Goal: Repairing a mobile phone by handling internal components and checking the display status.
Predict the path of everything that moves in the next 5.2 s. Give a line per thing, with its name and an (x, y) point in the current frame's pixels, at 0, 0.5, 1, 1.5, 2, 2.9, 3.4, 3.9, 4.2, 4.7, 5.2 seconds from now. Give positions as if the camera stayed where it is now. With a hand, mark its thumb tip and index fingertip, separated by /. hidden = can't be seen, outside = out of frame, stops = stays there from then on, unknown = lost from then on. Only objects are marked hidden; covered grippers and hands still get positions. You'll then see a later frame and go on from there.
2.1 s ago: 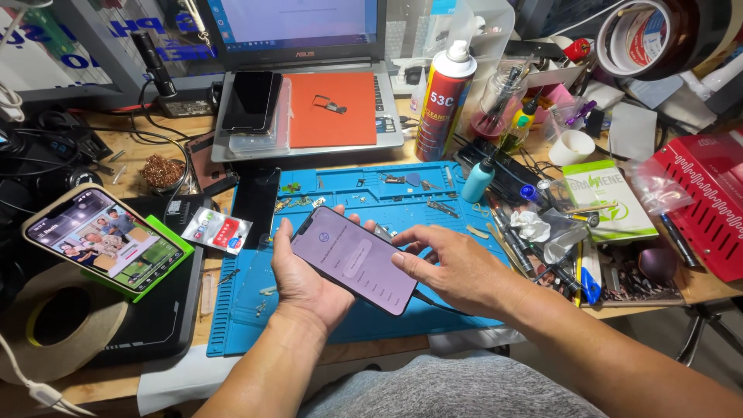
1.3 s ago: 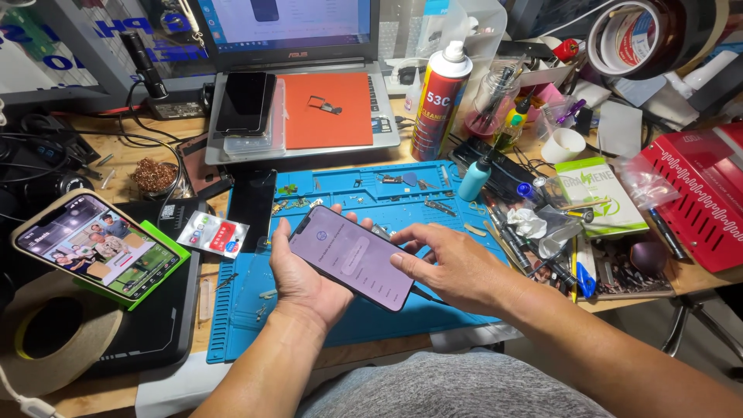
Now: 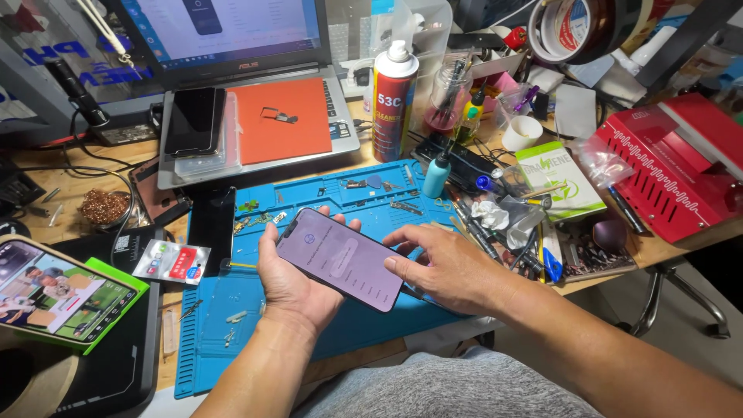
smartphone with pale purple screen: (341, 259) (343, 256) (344, 253) (342, 239) (328, 243) (330, 233) (333, 229) (339, 218) (337, 216) (368, 223) (376, 219)
smartphone in beige case: (56, 290) (56, 290) (56, 290) (56, 290) (56, 290) (2, 289) (18, 285) (55, 276) stops
left hand: (270, 224)/(325, 211) (273, 221)/(327, 208) (277, 204)/(335, 201) (282, 200)/(342, 197) (217, 232)/(258, 226) (79, 275)/(3, 346) (95, 255)/outside (271, 236)/(309, 234) (300, 218)/(351, 212) (319, 204)/(368, 204) (330, 199)/(378, 202)
right hand: (388, 265)/(383, 244) (391, 262)/(388, 244) (377, 261)/(379, 243) (363, 300)/(382, 233) (355, 299)/(377, 238) (361, 286)/(377, 225) (364, 282)/(380, 221) (360, 270)/(386, 213) (354, 276)/(377, 211) (392, 222)/(385, 223) (400, 219)/(392, 220)

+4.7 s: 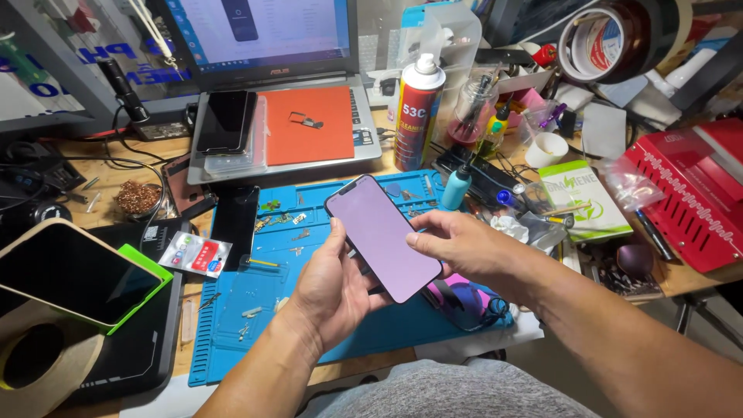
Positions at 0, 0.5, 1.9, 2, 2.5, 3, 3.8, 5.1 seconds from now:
smartphone with pale purple screen: (383, 238) (391, 234) (379, 219) (376, 219) (377, 220) (372, 222) (337, 241) (320, 250)
smartphone in beige case: (77, 273) (77, 273) (59, 277) (58, 271) (56, 266) (96, 280) outside hidden
green phone stand: (144, 280) (144, 280) (158, 270) (160, 268) (160, 266) (182, 273) outside outside
left hand: (335, 217)/(384, 219) (346, 212)/(394, 217) (104, 245)/outside (132, 269)/(24, 333) (131, 260)/(27, 328) (174, 276)/(39, 328) outside unknown
right hand: (408, 240)/(400, 239) (416, 237)/(407, 236) (383, 270)/(411, 209) (382, 271)/(410, 211) (383, 272)/(410, 209) (377, 274)/(405, 208) (359, 296)/(365, 221) (339, 306)/(345, 233)

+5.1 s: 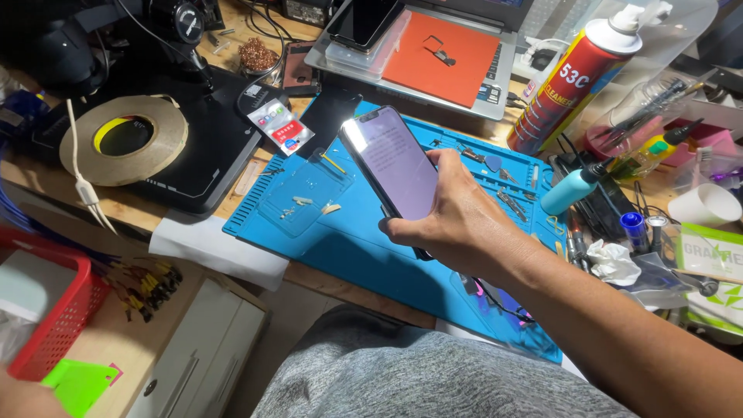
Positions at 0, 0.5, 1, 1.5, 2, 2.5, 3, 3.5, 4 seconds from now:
smartphone with pale purple screen: (392, 165) (387, 156) (397, 158) (415, 172) (516, 203) (523, 183) (489, 146) (501, 141) (503, 144)
right hand: (383, 227)/(424, 166) (378, 214)/(423, 153) (387, 216)/(439, 156) (414, 238)/(463, 161) (553, 210)/(512, 175) (579, 224)/(535, 160) (524, 190)/(517, 135) (527, 188)/(506, 160) (532, 193)/(512, 166)

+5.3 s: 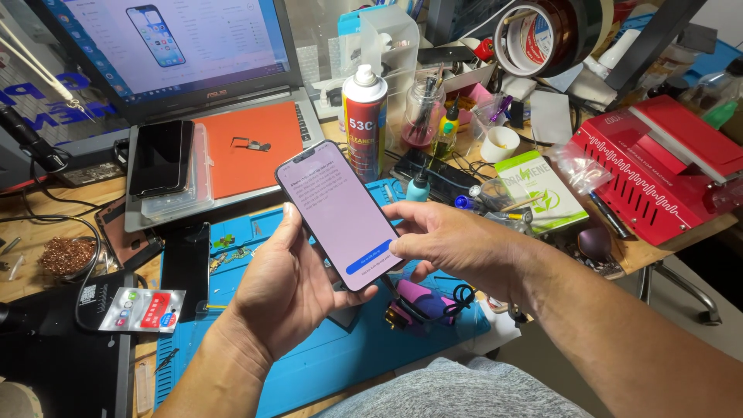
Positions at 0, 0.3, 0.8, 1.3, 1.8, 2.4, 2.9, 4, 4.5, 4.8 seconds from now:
left hand: (289, 201)/(352, 195) (288, 202)/(352, 196) (288, 203)/(354, 196) (290, 203)/(353, 197) (290, 203)/(353, 196) (288, 204)/(353, 198) (286, 210)/(352, 203) (313, 213)/(358, 217) (331, 235)/(362, 221) (331, 237)/(362, 222)
right hand: (384, 250)/(364, 231) (382, 251)/(366, 230) (381, 258)/(367, 231) (382, 260)/(364, 227) stops

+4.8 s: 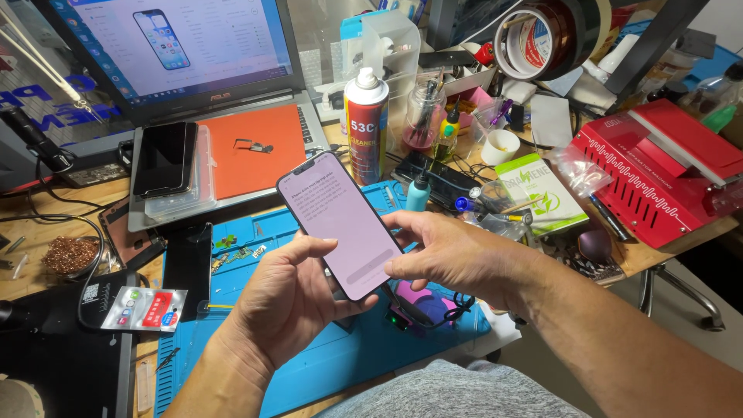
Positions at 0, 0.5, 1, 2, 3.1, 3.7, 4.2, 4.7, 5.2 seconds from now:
smartphone with pale purple screen: (341, 225) (342, 226) (344, 226) (343, 229) (304, 260) (307, 374) (304, 380) (303, 378) (310, 372)
black L-shaped phone battery: hidden hidden hidden hidden hidden (342, 334) (320, 322) (308, 325) (318, 319)
gray rectangular block: (338, 321) (338, 321) (338, 321) (338, 321) (338, 321) (338, 321) (338, 313) (320, 321) (333, 312)
left hand: (329, 239)/(360, 224) (332, 240)/(356, 224) (333, 239)/(354, 223) (331, 240)/(359, 228) (292, 271)/(322, 259) (290, 387)/(318, 356) (291, 399)/(313, 357) (282, 395)/(320, 355) (285, 391)/(320, 348)
right hand: (380, 267)/(365, 235) (376, 258)/(368, 240) (376, 254)/(371, 244) (393, 226)/(387, 249) (702, 133)/(666, 135) (513, 147)/(507, 155) (335, 316)/(346, 267) (346, 317)/(354, 274) (349, 311)/(351, 263)

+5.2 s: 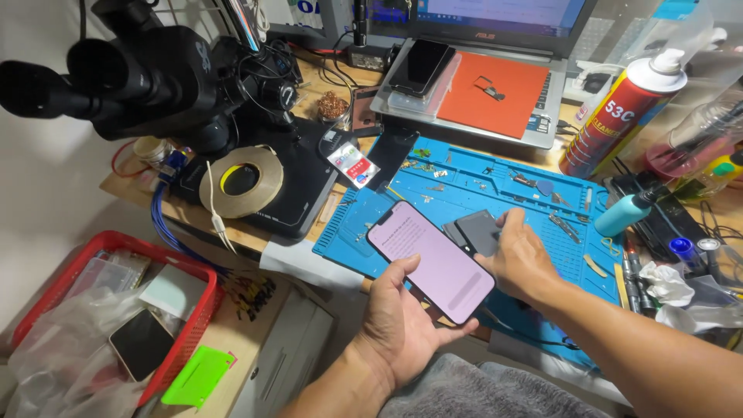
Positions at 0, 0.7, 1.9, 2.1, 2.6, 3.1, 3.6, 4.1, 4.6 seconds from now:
smartphone with pale purple screen: (431, 262) (440, 258) (432, 242) (433, 253) (432, 267) (423, 260) (431, 257) (436, 259) (433, 250)
black L-shaped phone battery: (457, 236) (462, 229) (489, 116) (507, 112) stops
gray rectangular block: (479, 232) (481, 225) (506, 120) (484, 192) (450, 207) (407, 169) (378, 183) (372, 186) (366, 196)
left hand: (411, 256)/(444, 257) (421, 250)/(452, 250) (410, 233)/(442, 237) (411, 244)/(446, 248) (410, 259)/(442, 257) (399, 251)/(429, 255) (402, 248)/(435, 251) (409, 248)/(442, 256) (405, 240)/(436, 242)
right hand: (475, 259)/(505, 223) (473, 251)/(503, 219) (505, 154)/(535, 129) (491, 223)/(515, 200) (457, 235)/(472, 208) (422, 196)/(435, 171) (411, 202)/(407, 184) (413, 189)/(401, 185) (426, 197)/(428, 180)

